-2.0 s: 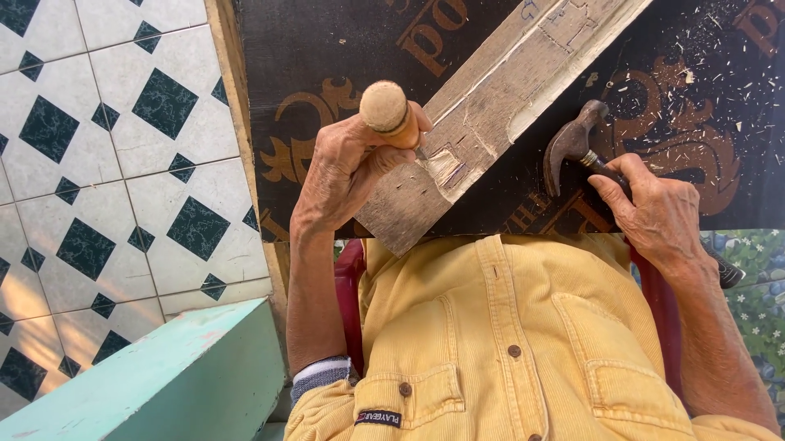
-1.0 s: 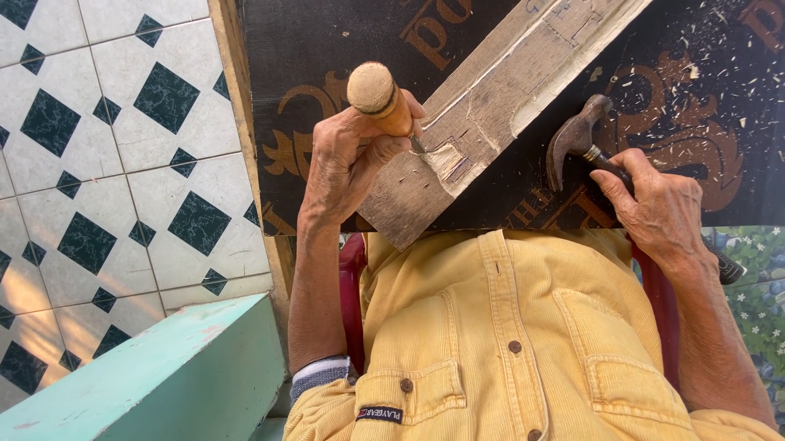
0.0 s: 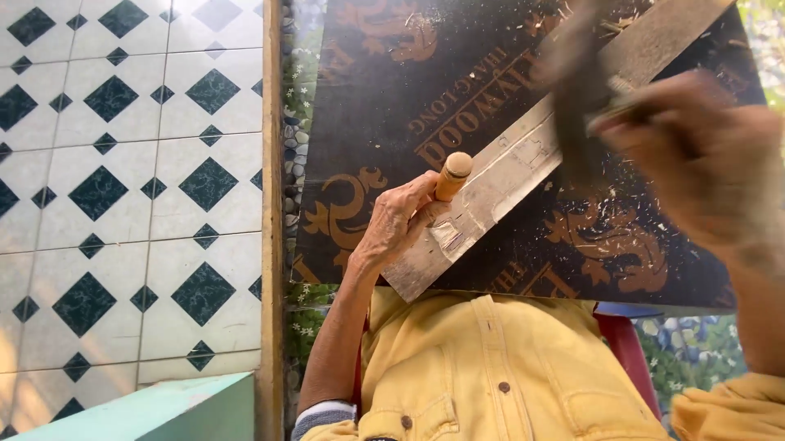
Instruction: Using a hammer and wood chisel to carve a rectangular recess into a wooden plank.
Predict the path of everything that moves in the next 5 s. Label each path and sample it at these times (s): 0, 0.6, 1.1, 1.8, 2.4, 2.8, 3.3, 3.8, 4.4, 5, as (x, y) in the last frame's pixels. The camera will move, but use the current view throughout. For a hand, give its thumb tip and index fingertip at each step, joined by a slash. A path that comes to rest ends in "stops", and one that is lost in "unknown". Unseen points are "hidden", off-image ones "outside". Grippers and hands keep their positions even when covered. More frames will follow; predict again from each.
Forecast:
wood chisel with orange wooden handle: (449, 184) (448, 185) (441, 187) (402, 161) (383, 159) (387, 155) (393, 155) (400, 170) (384, 181) (386, 183)
claw hammer with black grip: (619, 100) (687, 129) (517, 174) (589, 245) (581, 247) (579, 255) (575, 263) (574, 255) stops
left hand: (444, 204)/(442, 195) (445, 204)/(444, 195) (445, 204)/(440, 197) (410, 173)/(416, 164) (384, 160)/(393, 159) (394, 162)/(389, 146) (398, 160)/(400, 149) (413, 177)/(402, 153) (401, 185)/(369, 163) (413, 191)/(372, 165)
right hand: (626, 143)/(610, 125) (658, 138)/(631, 147) (571, 163)/(554, 157) (582, 251)/(589, 252) (573, 253)/(588, 254) (571, 259)/(587, 259) (568, 270)/(584, 266) (565, 262)/(584, 262) (558, 255)/(583, 260) (559, 254)/(583, 259)

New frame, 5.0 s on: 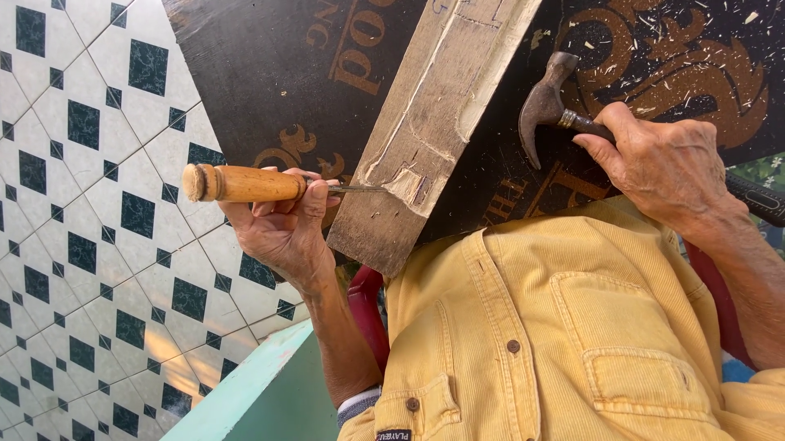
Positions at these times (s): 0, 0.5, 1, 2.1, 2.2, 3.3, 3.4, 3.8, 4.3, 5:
wood chisel with orange wooden handle: (280, 186) (298, 185) (284, 189) (297, 183) (305, 179) (346, 169) (346, 172) (342, 165) (344, 185) (335, 171)
claw hammer with black grip: (597, 130) (598, 129) (595, 125) (597, 123) (599, 122) outside (511, 11) outside (419, 141) (547, 92)
left hand: (318, 180)/(253, 171) (341, 183)/(296, 170) (310, 188)/(304, 170) (330, 183)/(320, 171) (338, 180)/(325, 167) (366, 186)/(350, 165) (364, 188)/(351, 170) (363, 185)/(351, 171) (361, 194)/(350, 178) (358, 188)/(342, 168)
right hand: (578, 139)/(616, 134) (579, 139)/(614, 131) (579, 138)/(614, 130) (581, 136)/(616, 126) (583, 134)/(615, 125) outside outside outside (473, 91)/(469, 75) (536, 120)/(543, 108)

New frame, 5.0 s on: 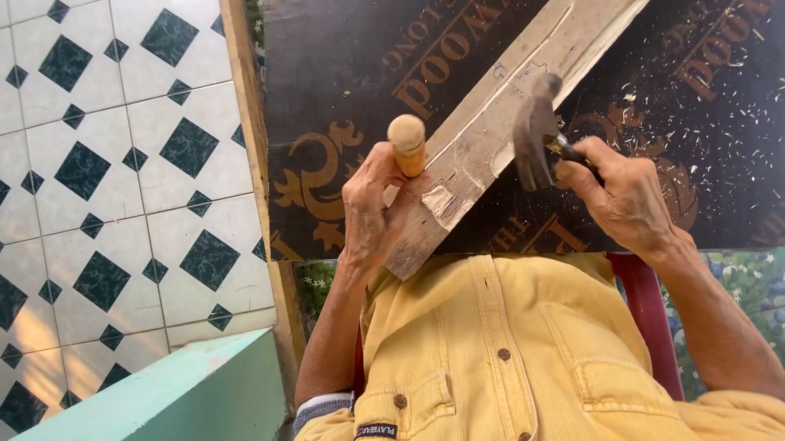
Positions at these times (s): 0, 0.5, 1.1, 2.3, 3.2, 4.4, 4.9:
wood chisel with orange wooden handle: (411, 156) (346, 214) (340, 193) (369, 164) (405, 155) (423, 144) (435, 155)
claw hammer with black grip: (573, 153) (585, 194) (578, 195) (576, 195) (578, 196) outside outside
left hand: (428, 174)/(416, 156) (360, 217)/(354, 203) (353, 195)/(346, 190) (393, 173)/(386, 164) (430, 173)/(414, 143) (435, 174)/(424, 157) (446, 180)/(439, 154)
right hand: (562, 170)/(564, 166) (577, 204)/(592, 199) (570, 204)/(592, 201) (566, 203)/(588, 201) (565, 201)/(589, 200) outside (762, 15)/(737, 65)

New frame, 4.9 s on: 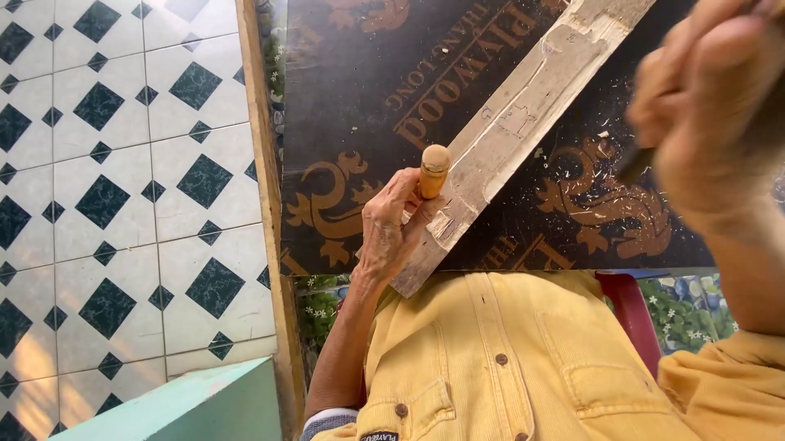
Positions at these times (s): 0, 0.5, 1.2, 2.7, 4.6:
wood chisel with orange wooden handle: (432, 178) (426, 183) (372, 249) (373, 196) (428, 186)
claw hammer with black grip: (711, 86) (513, 170) (574, 212) (562, 221) (513, 154)
left hand: (441, 198)/(435, 177) (441, 200)/(433, 181) (390, 250)/(384, 237) (391, 203)/(386, 197) (443, 206)/(430, 197)
right hand: (666, 63)/(659, 99) (598, 143)/(554, 145) (568, 222)/(581, 220) (553, 227)/(573, 224) (526, 174)/(526, 174)

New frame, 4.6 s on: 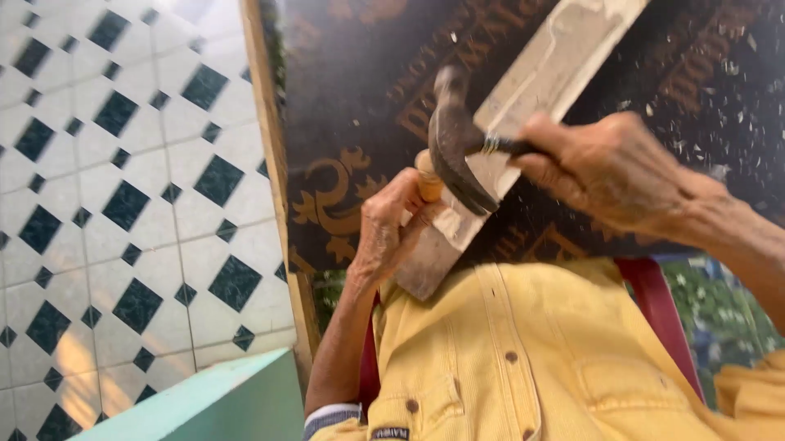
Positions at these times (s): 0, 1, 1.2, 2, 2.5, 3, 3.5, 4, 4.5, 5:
wood chisel with orange wooden handle: (428, 184) (373, 255) (409, 253) (378, 164) (341, 149) stops
claw hammer with black grip: (515, 147) (598, 194) (595, 185) (581, 153) (580, 156) stops
long carved wooden plank: (546, 76) (546, 76) (553, 90) (509, 67) stops
left hand: (444, 203)/(431, 195) (374, 260)/(376, 249) (409, 263)/(402, 242) (387, 167)/(376, 158) (352, 146)/(339, 139) stops
right hand: (529, 167)/(529, 166) (587, 199)/(606, 189) (586, 188)/(595, 185) (565, 145)/(574, 152) (562, 148)/(574, 155) (568, 147)/(578, 155) (566, 150)/(577, 155) stops

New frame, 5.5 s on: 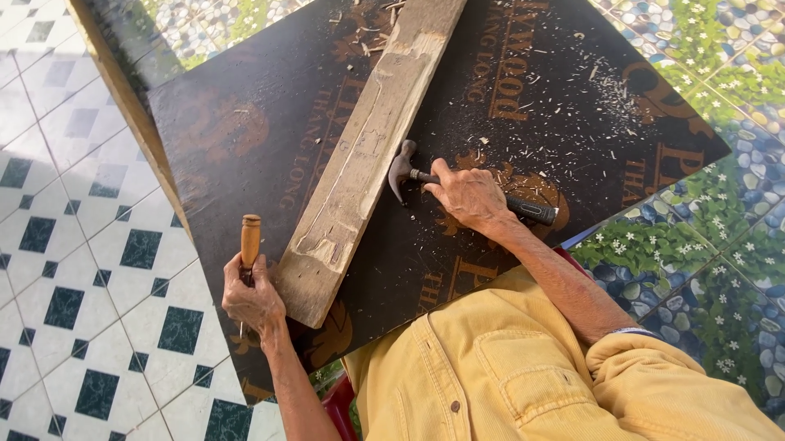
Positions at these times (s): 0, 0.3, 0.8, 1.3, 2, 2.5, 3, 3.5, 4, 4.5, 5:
wood chisel with orange wooden handle: (248, 260) (248, 258) (194, 281) (234, 274) (246, 247) (239, 240) (248, 239) (251, 231) (253, 230) (273, 216) (244, 233)
left hand: (257, 254)/(244, 255) (258, 255)/(245, 255) (213, 268)/(206, 262) (249, 264)/(238, 257) (262, 249)/(235, 227) (255, 242)/(231, 220) (262, 243)/(239, 219) (265, 237)/(234, 209) (265, 234)/(236, 208) (288, 226)/(262, 203) (259, 234)/(228, 213)

